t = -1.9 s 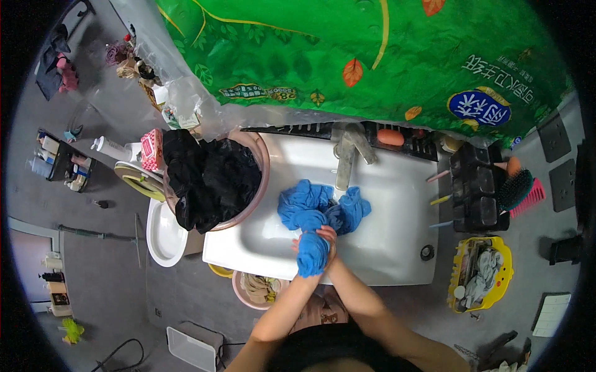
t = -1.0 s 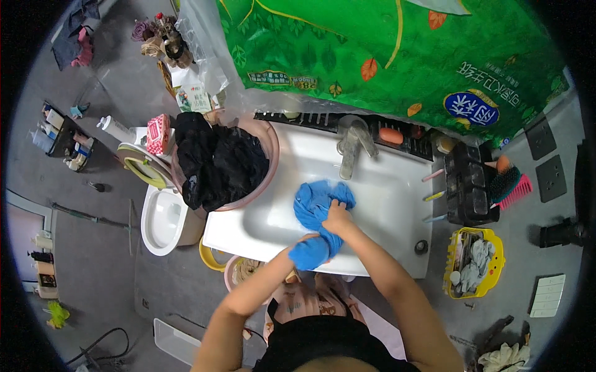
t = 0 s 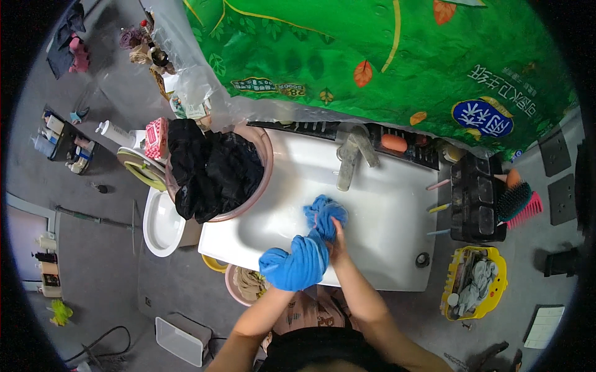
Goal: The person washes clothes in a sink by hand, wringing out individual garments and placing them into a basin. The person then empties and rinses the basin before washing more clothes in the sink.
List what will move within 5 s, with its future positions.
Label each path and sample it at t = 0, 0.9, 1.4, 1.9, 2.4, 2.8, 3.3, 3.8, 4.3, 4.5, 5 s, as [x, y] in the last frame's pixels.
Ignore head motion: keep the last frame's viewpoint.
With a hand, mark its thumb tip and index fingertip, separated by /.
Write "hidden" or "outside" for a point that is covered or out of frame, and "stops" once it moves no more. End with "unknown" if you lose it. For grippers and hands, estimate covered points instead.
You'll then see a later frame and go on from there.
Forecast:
blue garment: [305, 251] [312, 257] [316, 260] [312, 253] [313, 256] [309, 262] [311, 262] [305, 257] [294, 250] [296, 250] [300, 251]
left hand: [315, 247]/[316, 237] [330, 234]/[322, 216] [315, 244]/[310, 232] [316, 238]/[311, 228] [316, 229]/[311, 221] [314, 227]/[311, 219] [303, 227]/[308, 223] [303, 228]/[298, 226] [289, 228]/[289, 218] [288, 230]/[286, 220] [295, 225]/[281, 221]
right hand: [334, 220]/[318, 216] [325, 245]/[322, 232] [346, 212]/[325, 210] [319, 219]/[324, 210] [316, 217]/[326, 207] [314, 212]/[311, 219] [310, 220]/[315, 225] [351, 194]/[353, 189] [373, 169]/[369, 157] [346, 203]/[344, 199] [334, 208]/[330, 206]

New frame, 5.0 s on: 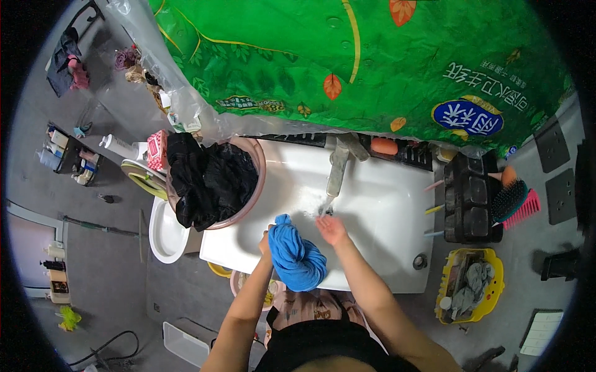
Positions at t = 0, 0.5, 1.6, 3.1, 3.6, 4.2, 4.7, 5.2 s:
blue garment: [296, 256] [304, 249] [335, 240] [321, 234] [322, 236] [342, 238] [347, 229] [369, 234]
left hand: [290, 231]/[277, 228] [289, 230]/[280, 226] [318, 219]/[320, 217] [324, 247]/[323, 235] [315, 247]/[318, 234] [311, 221]/[309, 216] [332, 245]/[331, 230] [343, 230]/[352, 232]
right hand: [329, 213]/[325, 211] [305, 263]/[310, 235] [408, 266]/[417, 268] [331, 220]/[331, 214] [337, 230]/[337, 219] [387, 239]/[391, 224] [370, 246]/[379, 243] [405, 224]/[398, 221]

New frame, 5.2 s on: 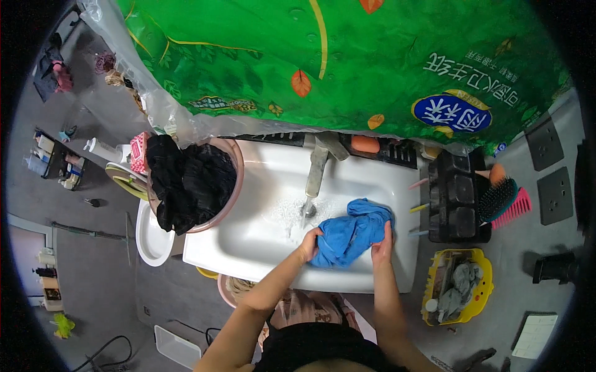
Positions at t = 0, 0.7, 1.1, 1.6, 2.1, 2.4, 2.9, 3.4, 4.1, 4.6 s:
light pink plastic basin: [236, 291] [236, 291] [236, 291] [236, 291] [236, 291] [236, 291] [240, 284] [249, 288] [227, 339] [209, 339]
left hand: [324, 230]/[334, 232] [297, 217]/[302, 217] [283, 235]/[288, 234] [273, 244]/[280, 242] [249, 282]/[251, 278] [248, 313]/[249, 310] [242, 308]/[242, 307] [241, 308]/[238, 307] [209, 359]/[203, 356] [171, 343]/[166, 333]
right hand: [388, 223]/[381, 220] [374, 234]/[375, 235] [311, 237]/[316, 220] [322, 241]/[320, 230] [278, 251]/[270, 244] [243, 298]/[237, 299] [261, 282]/[261, 278] [271, 270]/[272, 264] [268, 326]/[274, 320] [262, 357]/[272, 355]

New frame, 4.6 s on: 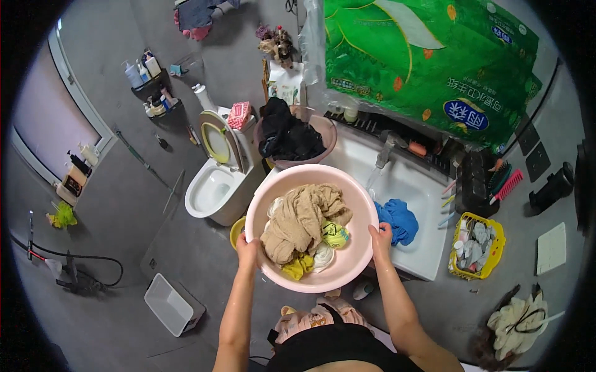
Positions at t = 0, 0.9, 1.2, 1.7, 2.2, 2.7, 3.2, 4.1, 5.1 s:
light pink plastic basin: [312, 228] [323, 217] [320, 214] [320, 211] [319, 210] [320, 210] [324, 207] [307, 201] [291, 194]
beige garment: [300, 219] [319, 215] [371, 203] [388, 196] [377, 198] [391, 196] [389, 192] stops
mustard yellow garment: [298, 267] [298, 267] [298, 267] [298, 267] [298, 267] [298, 267] [298, 267] [378, 176] [365, 184]
neon yellow-green garment: [335, 234] [335, 234] [335, 234] [335, 234] [335, 234] [335, 234] [335, 234] [362, 198] [362, 209]
white garment with pink stripes: [322, 257] [322, 257] [322, 257] [322, 257] [322, 257] [322, 257] [322, 257] [333, 183] [328, 194]
left hand: [257, 239]/[252, 231] [272, 216]/[268, 209] [271, 210]/[266, 202] [274, 204]/[269, 197] [275, 203]/[270, 196] [276, 205]/[269, 199] [280, 203]/[274, 196] [265, 193]/[259, 185] [253, 182]/[244, 174]
right hand: [370, 226]/[377, 225] [338, 191]/[335, 191] [399, 193]/[390, 185] [420, 196]/[414, 186] [385, 193]/[389, 190] [399, 195]/[410, 191] [348, 191]/[351, 182] [369, 186]/[361, 180] [360, 186]/[365, 185]

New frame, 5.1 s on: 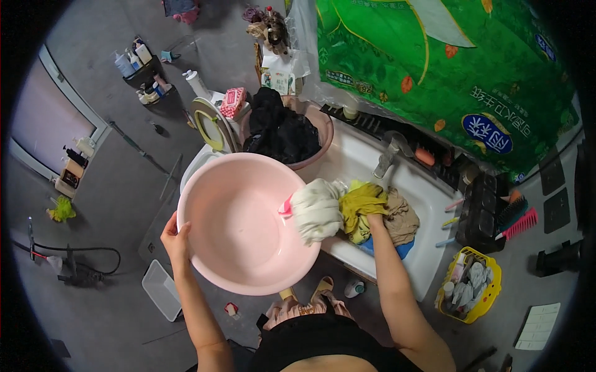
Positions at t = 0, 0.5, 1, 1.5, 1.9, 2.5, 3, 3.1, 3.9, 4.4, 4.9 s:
light pink plastic basin: [250, 224] [251, 234] [275, 247] [354, 208] [356, 212] [351, 211] [354, 214] [355, 215] [345, 208] [352, 216] [335, 213]
mustard yellow garment: [363, 203] [356, 188] stops
neon yellow-green garment: [359, 231] [353, 209] stops
white garment with pink stripes: [315, 210] [328, 196] [323, 193] stops
left hand: [188, 224]/[181, 211] [189, 246]/[181, 235] [210, 241]/[207, 225] [298, 184]/[300, 175] [291, 199]/[297, 201] [297, 190]/[302, 182] [296, 174]/[300, 184] [301, 180]/[300, 180] [288, 188]/[290, 179] [295, 193]/[298, 185] [279, 196]/[276, 180]
right hand: [361, 199]/[370, 195] [335, 214]/[342, 203] [344, 209]/[342, 206] [413, 238]/[407, 230] [419, 226]/[414, 220] [417, 229]/[409, 224] [405, 243]/[408, 225] [408, 237]/[410, 221] [405, 220]/[403, 214] [408, 232]/[406, 226] [384, 243]/[389, 234]

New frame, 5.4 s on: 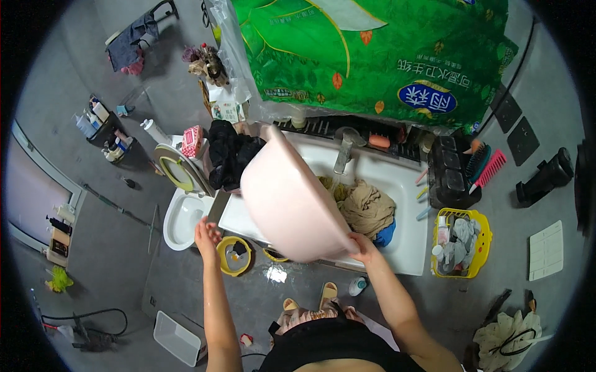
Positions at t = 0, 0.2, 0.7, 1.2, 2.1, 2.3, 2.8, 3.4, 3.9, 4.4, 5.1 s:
light pink plastic basin: [293, 200] [314, 178] [327, 174] [216, 270] [250, 295] [256, 297] stops
neon yellow-green garment: hidden hidden hidden hidden hidden hidden [330, 209] [332, 218] [334, 224] [327, 229] hidden
white garment with pink stripes: hidden [282, 212] [282, 212] [282, 212] [282, 212] [282, 212] [282, 212] [282, 212] [302, 199] stops
small pale pink cloth: hidden [277, 221] [277, 221] [277, 221] [277, 221] [277, 221] [277, 221] [277, 221] [277, 221] [283, 217] [345, 202]
left hand: [200, 222]/[205, 216] [214, 240]/[219, 236] [224, 257]/[228, 254] [200, 312]/[202, 307] [262, 317]/[260, 318] [267, 313]/[267, 313] [276, 280]/[278, 274] [326, 213]/[320, 197] [327, 225]/[331, 212] [289, 219]/[278, 204] [339, 206]/[337, 202]
right hand: [347, 234]/[343, 234] [341, 226]/[335, 226] [328, 227]/[318, 228] [276, 271]/[279, 259] [292, 296]/[296, 289] [301, 292]/[307, 286] [311, 258]/[308, 256] [326, 209]/[331, 199] [339, 226]/[344, 221] [325, 216]/[330, 203] [350, 204]/[339, 208]

